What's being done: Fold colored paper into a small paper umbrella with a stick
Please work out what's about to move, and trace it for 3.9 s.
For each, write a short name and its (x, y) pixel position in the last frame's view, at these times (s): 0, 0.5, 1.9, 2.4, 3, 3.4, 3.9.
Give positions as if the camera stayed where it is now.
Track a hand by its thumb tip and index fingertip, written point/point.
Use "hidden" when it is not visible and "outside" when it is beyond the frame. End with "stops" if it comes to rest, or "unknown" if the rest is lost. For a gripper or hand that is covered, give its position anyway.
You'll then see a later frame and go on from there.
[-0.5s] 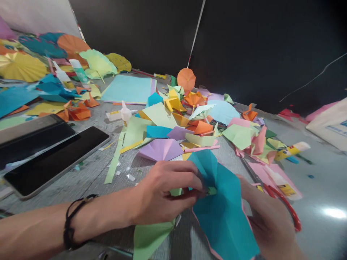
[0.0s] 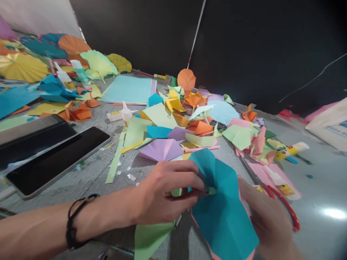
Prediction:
teal and pink paper umbrella: (222, 204) (226, 202) (237, 186) (210, 195) (216, 195) (222, 203) (222, 199)
left hand: (202, 191)/(204, 201) (204, 190)/(205, 196) (194, 168)/(196, 176) (194, 176)/(197, 185) (197, 171)/(196, 180) (201, 177)/(200, 180) (203, 176)/(202, 169)

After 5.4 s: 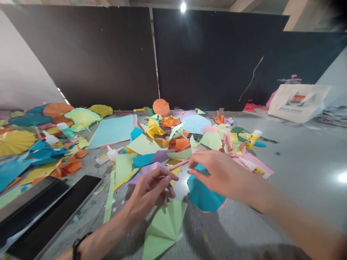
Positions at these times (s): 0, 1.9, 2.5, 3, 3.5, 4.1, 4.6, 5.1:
teal and pink paper umbrella: (205, 191) (202, 181) (202, 181) (199, 185) (203, 187) (201, 194) (200, 201) (199, 200)
white glue bottle with yellow label: (254, 168) hidden hidden (246, 166) stops
left hand: (173, 176)/(177, 180) (173, 177)/(176, 180) (175, 187)/(177, 163) (177, 195)/(179, 163) (175, 197)/(180, 167) (173, 191)/(179, 169) (171, 187)/(170, 174) (172, 190)/(173, 177)

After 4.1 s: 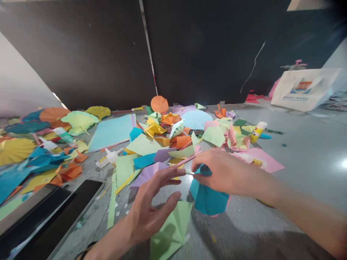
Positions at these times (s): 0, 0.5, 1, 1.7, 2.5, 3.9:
teal and pink paper umbrella: (207, 196) (205, 204) (204, 202) (204, 194) (207, 187) (196, 184)
left hand: (176, 193)/(181, 169) (174, 189)/(171, 176) (175, 191)/(176, 178) (175, 196)/(177, 187) (184, 221)/(191, 194) (186, 223)/(196, 193)

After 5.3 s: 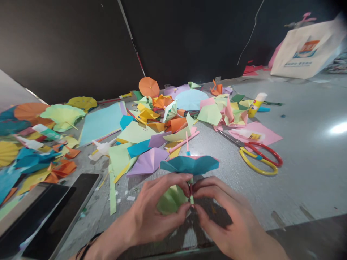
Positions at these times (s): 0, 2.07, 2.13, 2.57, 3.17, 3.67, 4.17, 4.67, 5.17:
teal and pink paper umbrella: (190, 165) (201, 165) (197, 162) (182, 151) (183, 151) (185, 163) (193, 170) (188, 161) (181, 156)
white glue bottle with yellow label: (252, 136) hidden hidden (256, 157) (210, 148) (206, 161) (218, 164) (223, 159) (204, 163)
left hand: (184, 200)/(192, 179) (182, 192)/(195, 184) (186, 193)/(194, 185) (177, 178)/(186, 180) (189, 173)/(190, 156) (187, 184)/(187, 171) (183, 184)/(189, 178) (189, 196)/(188, 185) (190, 197)/(185, 189)

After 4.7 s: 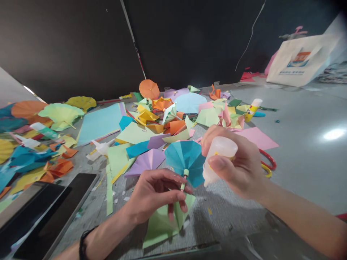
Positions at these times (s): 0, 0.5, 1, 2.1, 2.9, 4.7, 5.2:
teal and pink paper umbrella: (186, 162) (180, 157) (177, 157) (175, 159) (178, 157) (185, 160) (186, 158)
white glue bottle with yellow label: (218, 159) (200, 162) (184, 168) (153, 180) (164, 184) (274, 127) (269, 128)
right hand: (207, 156)/(209, 163) (189, 172)/(187, 168) (189, 172)/(184, 167) (183, 173)/(181, 177) (185, 185)/(182, 183) (267, 133)/(272, 126) (275, 126)/(290, 115)

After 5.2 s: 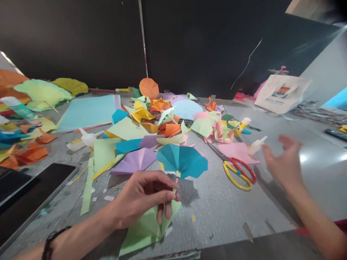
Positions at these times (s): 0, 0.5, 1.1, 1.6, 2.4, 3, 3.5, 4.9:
teal and pink paper umbrella: (182, 161) (179, 154) (177, 154) (181, 157) (181, 160) (182, 164) (179, 163) (179, 166)
left hand: (178, 196)/(176, 192) (177, 187)/(175, 179) (178, 187)/(169, 183) (181, 192)/(173, 190) (175, 189)/(175, 193) (179, 195)/(173, 198) (178, 195)/(174, 197) (174, 182)/(167, 186)
right hand: (259, 144)/(272, 136) (185, 183)/(184, 193) (175, 173)/(179, 183) (177, 176)/(177, 184) (176, 179)/(171, 187) (179, 184)/(171, 193) (177, 182)/(180, 193) (197, 144)/(196, 134)

